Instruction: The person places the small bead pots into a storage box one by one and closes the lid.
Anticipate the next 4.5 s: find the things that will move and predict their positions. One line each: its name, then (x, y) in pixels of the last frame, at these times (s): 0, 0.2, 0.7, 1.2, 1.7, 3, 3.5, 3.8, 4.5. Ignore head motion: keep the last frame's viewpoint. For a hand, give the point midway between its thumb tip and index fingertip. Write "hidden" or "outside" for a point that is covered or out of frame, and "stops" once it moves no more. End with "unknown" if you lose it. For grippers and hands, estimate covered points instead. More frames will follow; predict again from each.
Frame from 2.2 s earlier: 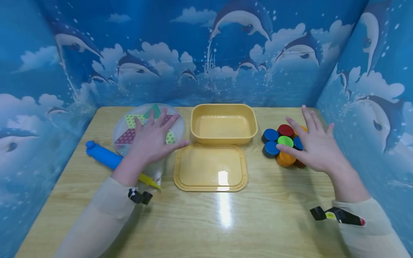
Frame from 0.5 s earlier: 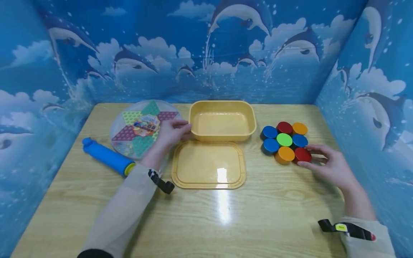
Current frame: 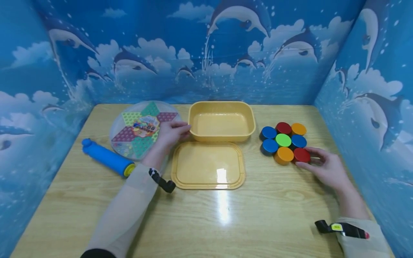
red bead pot: (301, 156) (302, 156) (306, 152) (294, 141) (280, 131) (229, 112) (213, 110) (207, 112) (201, 116)
right hand: (300, 155) (301, 155) (308, 150) (294, 139) (280, 131) (229, 111) (213, 110) (206, 112) (200, 116)

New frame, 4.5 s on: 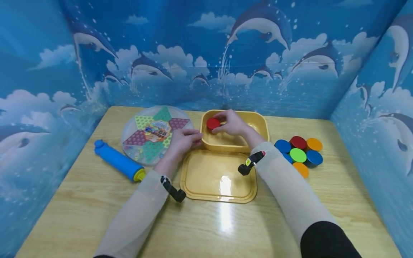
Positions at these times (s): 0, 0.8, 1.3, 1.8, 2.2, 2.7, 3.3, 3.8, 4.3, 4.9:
right hand: (212, 124) (215, 124) (225, 124) (242, 124) (259, 130) (278, 145) (300, 160) (302, 168) (297, 170) (300, 167)

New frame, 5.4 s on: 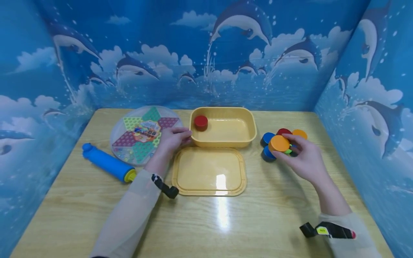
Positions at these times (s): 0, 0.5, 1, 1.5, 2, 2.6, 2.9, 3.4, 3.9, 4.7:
orange bead pot: (279, 145) (260, 130) (238, 121) (224, 119) (216, 121) stops
right hand: (277, 143) (257, 128) (237, 120) (223, 118) (215, 121) (216, 120) (227, 118) (249, 116) (275, 125) (302, 144)

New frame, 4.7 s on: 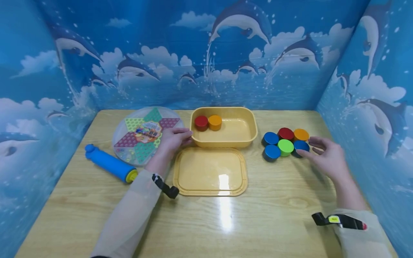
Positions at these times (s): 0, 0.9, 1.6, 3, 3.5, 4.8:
blue bead pot: (301, 148) (308, 147) (290, 132) (234, 116) (228, 121) (228, 123)
right hand: (303, 144) (308, 146) (289, 130) (234, 115) (227, 120) (263, 123)

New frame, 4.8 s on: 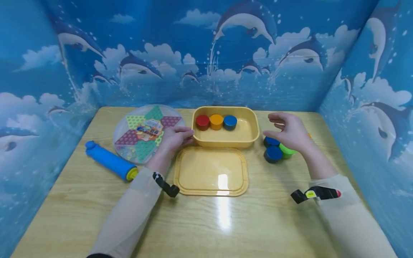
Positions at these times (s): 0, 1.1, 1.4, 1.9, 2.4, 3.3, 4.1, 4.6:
green bead pot: (288, 150) (288, 150) (288, 149) (292, 150) (288, 138) (256, 121) (245, 118) (242, 123)
right hand: (265, 123) (288, 148) (287, 149) (291, 149) (287, 137) (255, 119) (244, 116) (241, 122)

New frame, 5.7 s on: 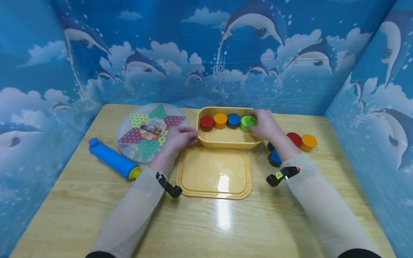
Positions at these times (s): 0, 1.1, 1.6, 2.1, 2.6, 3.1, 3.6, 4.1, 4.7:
orange bead pot: (308, 142) (308, 142) (309, 142) (313, 135) (302, 126) (278, 124) (253, 129) (232, 128) (217, 129)
right hand: (247, 120) (306, 134) (305, 139) (309, 132) (297, 122) (274, 122) (249, 127) (229, 127) (213, 130)

